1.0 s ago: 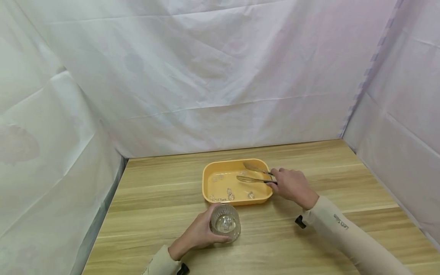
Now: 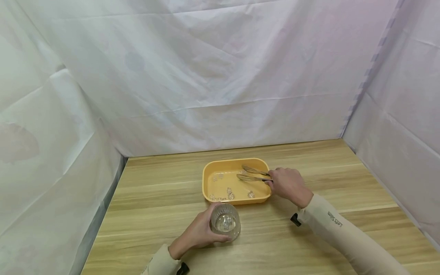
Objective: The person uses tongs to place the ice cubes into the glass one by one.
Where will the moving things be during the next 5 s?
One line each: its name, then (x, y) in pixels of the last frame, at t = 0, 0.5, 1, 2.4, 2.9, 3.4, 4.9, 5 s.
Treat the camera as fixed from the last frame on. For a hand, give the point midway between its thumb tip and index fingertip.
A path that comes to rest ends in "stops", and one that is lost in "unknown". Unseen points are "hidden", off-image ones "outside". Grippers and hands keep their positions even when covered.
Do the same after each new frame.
clear ice cube: (245, 174) (245, 174) (244, 174) (243, 172) (242, 171) (243, 171) (235, 168) (235, 169)

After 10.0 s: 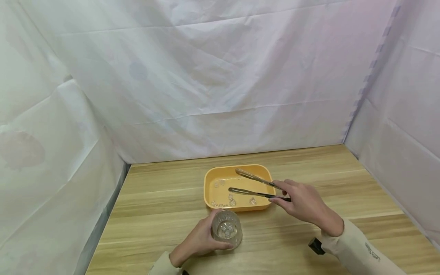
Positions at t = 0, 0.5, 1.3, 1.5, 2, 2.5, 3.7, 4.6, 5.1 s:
metal tongs: (259, 186) (261, 184) (254, 187) (253, 187) (250, 190) (250, 192) (248, 191) (248, 185) (249, 182)
clear ice cube: (231, 197) (231, 197) (231, 197) (231, 197) (231, 197) (231, 197) (231, 191) (231, 184) (231, 180)
right hand: (272, 195) (273, 194) (266, 196) (265, 197) (261, 196) (260, 196) (262, 199) (263, 193) (263, 190)

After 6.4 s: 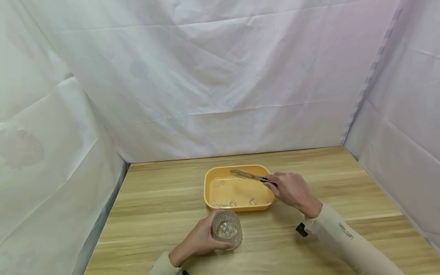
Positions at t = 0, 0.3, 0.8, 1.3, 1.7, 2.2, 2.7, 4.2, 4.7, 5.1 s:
metal tongs: (253, 176) (253, 176) (253, 177) (251, 181) (250, 189) (249, 198) (249, 205) (250, 205) (252, 198) (256, 189)
clear ice cube: (234, 173) (234, 172) (232, 173) (229, 177) (225, 185) (223, 195) (222, 203) (229, 229) hidden hidden
right hand: (266, 185) (267, 185) (267, 187) (268, 192) (267, 198) (264, 205) (263, 210) (263, 210) (264, 204) (267, 198)

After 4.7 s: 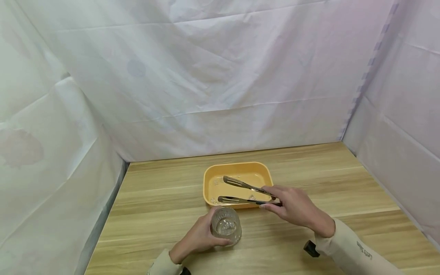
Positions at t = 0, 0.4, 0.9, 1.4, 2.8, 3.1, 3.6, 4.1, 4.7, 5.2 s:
metal tongs: (250, 195) (254, 186) (259, 182) (258, 186) (253, 192) (252, 192) (250, 192) (250, 189) (248, 192) (248, 193)
right hand: (262, 200) (266, 194) (270, 192) (270, 193) (266, 200) (264, 200) stops

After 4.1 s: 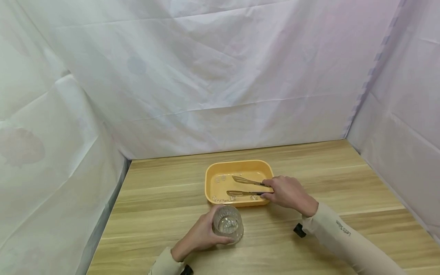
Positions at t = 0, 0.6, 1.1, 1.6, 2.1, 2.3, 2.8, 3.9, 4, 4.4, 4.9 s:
metal tongs: (252, 188) (250, 191) (250, 191) (252, 187) (253, 183) (254, 179) (256, 178) (258, 178) (258, 178) (257, 178) (254, 183)
clear ice cube: (233, 199) (233, 199) (234, 196) (236, 188) (237, 183) (238, 179) (239, 176) (240, 177) (240, 177) (238, 177) (232, 181)
right hand: (265, 196) (262, 197) (263, 198) (266, 194) (267, 191) (269, 188) (271, 186) (272, 187) (272, 187) (272, 187) (271, 193)

